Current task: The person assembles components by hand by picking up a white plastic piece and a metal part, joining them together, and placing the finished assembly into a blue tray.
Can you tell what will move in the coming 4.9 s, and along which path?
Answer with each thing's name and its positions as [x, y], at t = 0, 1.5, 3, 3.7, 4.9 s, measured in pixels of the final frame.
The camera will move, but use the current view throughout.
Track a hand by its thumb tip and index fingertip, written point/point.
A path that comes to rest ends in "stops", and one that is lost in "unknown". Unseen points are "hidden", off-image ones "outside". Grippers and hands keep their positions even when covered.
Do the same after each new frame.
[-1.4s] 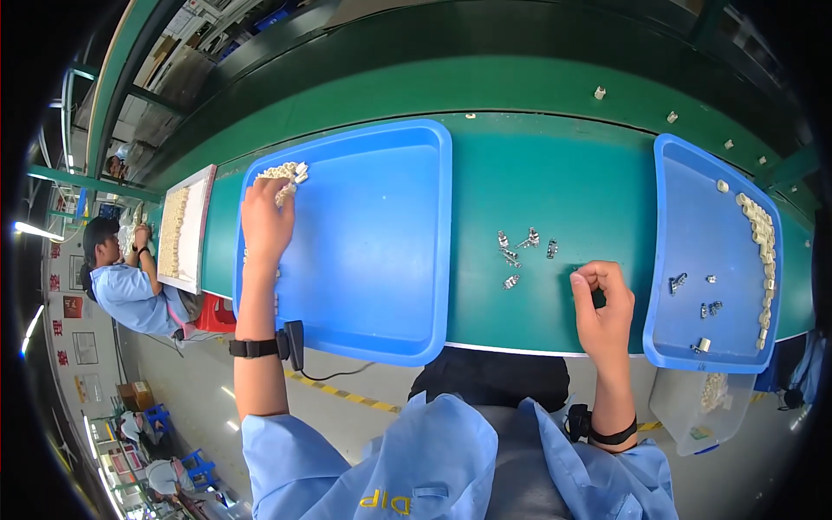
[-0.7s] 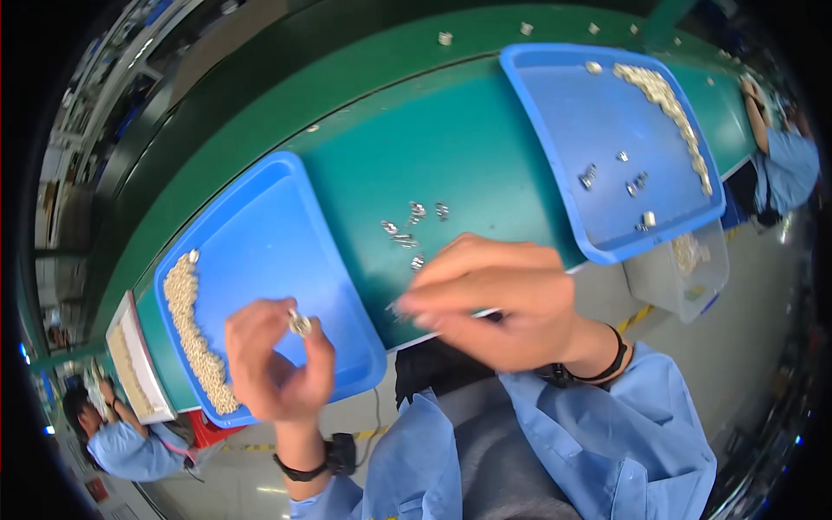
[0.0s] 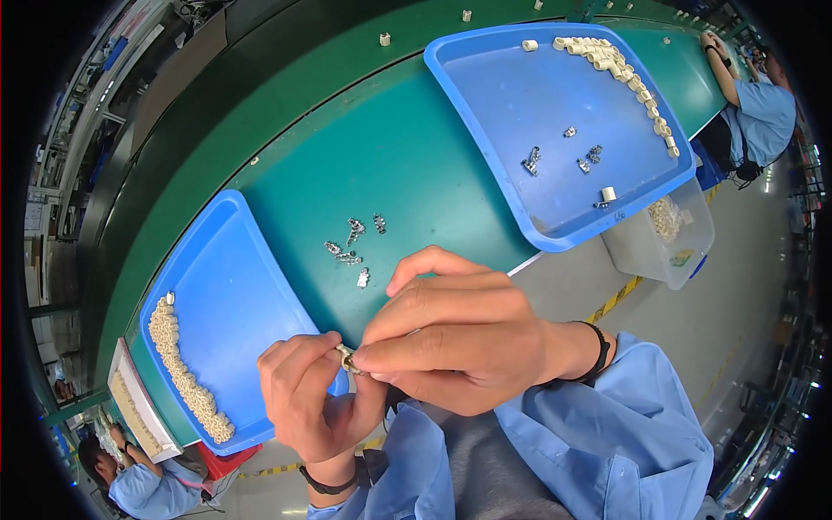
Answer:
white plastic socket: [346, 356] [345, 53] [455, 13] stops
small metal contact: [354, 360] [347, 52] [455, 10] stops
white plastic socket: hidden hidden [162, 306] [357, 353] [384, 386]
small metal contact: [363, 277] [363, 277] [368, 271] [377, 316] [375, 384]
left hand: [358, 353]/[332, 350] [343, 64]/[334, 63] [165, 300]/[160, 298] [346, 356]/[358, 345] [366, 384]/[381, 370]
right hand: [379, 367]/[366, 360] [383, 301]/[365, 266] [384, 273]/[369, 265] [392, 315]/[379, 306] [388, 387]/[373, 375]

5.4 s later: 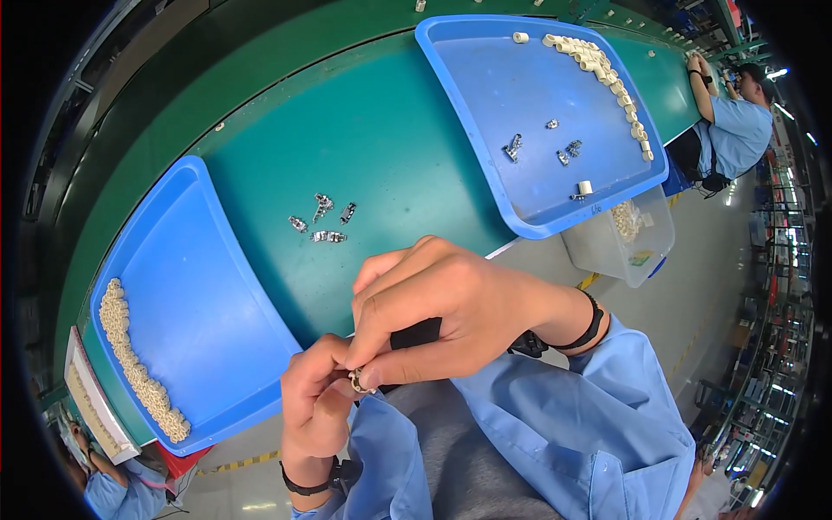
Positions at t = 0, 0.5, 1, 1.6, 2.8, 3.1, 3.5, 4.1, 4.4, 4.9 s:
white plastic socket: [359, 381] [354, 376] [280, 45] [356, 20] outside stops
small metal contact: [360, 378] [355, 375] [279, 46] [356, 17] outside stops
white plastic socket: hidden hidden hidden hidden [110, 323] [223, 317] [330, 351] [318, 334] [317, 337] [323, 343]
small metal contact: [347, 212] [347, 212] [347, 212] hidden [355, 229] [355, 249] [349, 341] [337, 316] [330, 335] [332, 342]
left hand: [341, 382]/[361, 366] [342, 375]/[358, 363] [274, 69]/[272, 69] [354, 28]/[339, 20] [123, 311]/[113, 307] [221, 325]/[211, 312] [330, 356]/[332, 325] [281, 322]/[318, 316] [283, 318]/[317, 321] [291, 325]/[322, 327]
right hand: [372, 384]/[364, 374] [372, 371]/[347, 362] [381, 233]/[370, 188] [365, 254]/[351, 239] [380, 225]/[365, 212] [377, 252]/[360, 242] [387, 322]/[366, 324] [373, 325]/[361, 309] [375, 346]/[353, 341] [372, 339]/[348, 339]

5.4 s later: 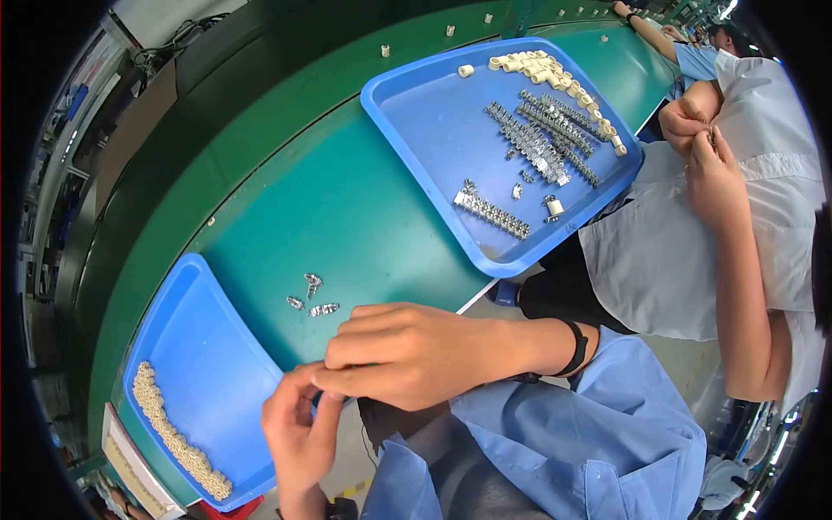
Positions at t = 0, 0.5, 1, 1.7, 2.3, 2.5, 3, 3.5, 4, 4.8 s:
white plastic socket: [304, 193] [315, 71] [413, 35] stops
small metal contact: [307, 191] [316, 69] [412, 32] stops
white plastic socket: hidden hidden hidden [151, 378] [150, 368] [192, 388] [242, 414] [275, 433] [308, 455] [327, 439]
small metal contact: [330, 308] [330, 301] [330, 294] [332, 298] [332, 302] [330, 308] [330, 311] [307, 407] [301, 454] [323, 439]
left hand: [331, 382]/[329, 363] [313, 86]/[308, 82] [311, 81]/[284, 58] [158, 367]/[152, 374] [156, 369]/[155, 372] [178, 372]/[180, 370] [238, 426]/[234, 411] [283, 439]/[269, 421] [312, 468]/[298, 432] [327, 450]/[311, 422]
right hand: [355, 380]/[325, 371] [334, 319]/[311, 303] [348, 301]/[337, 297] [346, 300]/[332, 292] [348, 301]/[337, 298] [344, 308]/[334, 305] [344, 309]/[336, 308] [323, 392]/[307, 391] [325, 451]/[310, 451] [333, 436]/[328, 438]

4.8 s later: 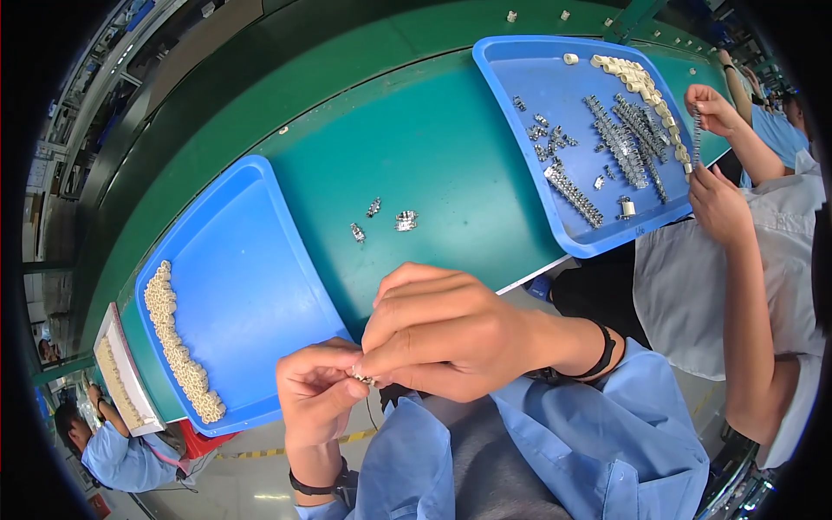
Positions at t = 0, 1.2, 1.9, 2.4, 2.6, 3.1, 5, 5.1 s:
white plastic socket: [364, 378] [411, 27] [503, 8] stops
small metal contact: [365, 377] [412, 26] [503, 5] stops
white plastic socket: hidden hidden hidden [165, 323] [165, 313] [168, 330] [313, 241] [322, 125]
small metal contact: [406, 226] [419, 232] [419, 235] [436, 234] [429, 232] [435, 242] [315, 238] [323, 125]
left hand: [361, 390]/[352, 356] [402, 42]/[398, 34] [149, 239]/[149, 229] [177, 310]/[169, 308] [174, 307]/[168, 307] [179, 310]/[173, 306] [323, 253]/[308, 236] [319, 149]/[309, 135]
right hand: [381, 374]/[379, 374] [428, 259]/[418, 245] [442, 242]/[436, 234] [450, 235]/[448, 226] [451, 234]/[445, 228] [444, 247]/[442, 235] [420, 255]/[404, 224] [421, 236]/[407, 211]

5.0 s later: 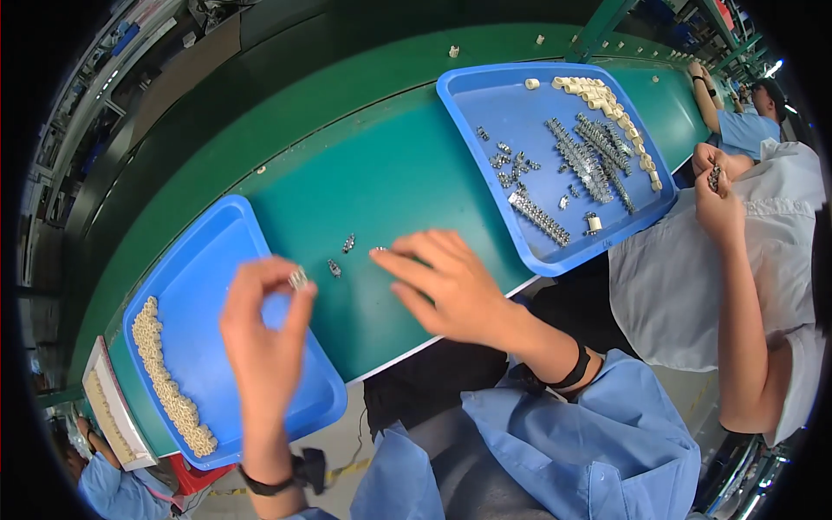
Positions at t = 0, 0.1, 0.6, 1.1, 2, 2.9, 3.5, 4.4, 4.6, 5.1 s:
white plastic socket: [298, 279] [300, 174] [356, 84] [420, 54] stops
small metal contact: [299, 277] [301, 172] [357, 82] [420, 52] stops
white plastic socket: hidden hidden hidden hidden [206, 349] [350, 401] [352, 384] [366, 76] [397, 63] [397, 63]
small metal contact: [378, 251] [378, 251] [377, 265] [389, 249] [375, 269] [348, 402] [350, 183] [366, 74] [396, 60] [396, 60]
left hand: [307, 289]/[292, 273] [299, 189]/[290, 176] [358, 93]/[349, 89] [181, 208]/[178, 199] [217, 350]/[205, 336] [353, 409]/[343, 383] [358, 380]/[348, 347] [367, 87]/[355, 73] [348, 79]/[323, 52] [154, 323]/[148, 320]
right hand: [398, 288]/[381, 259] [398, 270]/[383, 247] [392, 280]/[385, 271] [404, 257]/[397, 250] [393, 274]/[380, 264] [367, 404]/[353, 400] [371, 380]/[345, 360] [365, 307]/[345, 278] [384, 289]/[381, 278] [385, 288]/[380, 281]

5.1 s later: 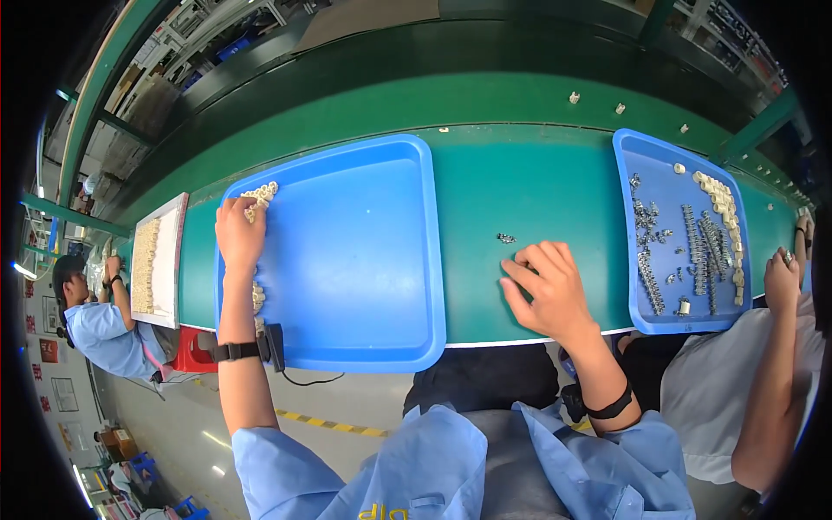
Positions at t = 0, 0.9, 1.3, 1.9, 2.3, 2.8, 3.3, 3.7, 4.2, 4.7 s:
white plastic socket: [251, 212] [407, 259] [490, 333] [497, 352] [500, 345] [525, 106] [550, 99] [582, 97] stops
small metal contact: hidden [517, 289] [534, 333] [523, 344] [508, 344] [528, 105] [552, 98] [582, 94] stops
white plastic socket: hidden hidden hidden hidden hidden hidden hidden hidden [270, 194] [387, 240]
small metal contact: [506, 238] [506, 238] [506, 238] [506, 238] [506, 238] [509, 246] [512, 254] [515, 260] [526, 254] [509, 276]
left hand: [261, 207]/[256, 201] [392, 265]/[399, 247] [477, 341]/[489, 316] [486, 361]/[498, 333] [488, 352]/[501, 325] [527, 113]/[524, 106] [551, 103]/[544, 90] [375, 122]/[373, 108] [271, 197]/[261, 195] [381, 247]/[391, 222]
right hand: [514, 279]/[514, 271] [524, 296]/[515, 283] [530, 330]/[543, 324] [510, 352]/[537, 340] [497, 349]/[526, 336] [507, 264]/[514, 232] [508, 274]/[511, 269] [517, 265]/[524, 257] [526, 257]/[532, 253] [517, 282]/[521, 273]

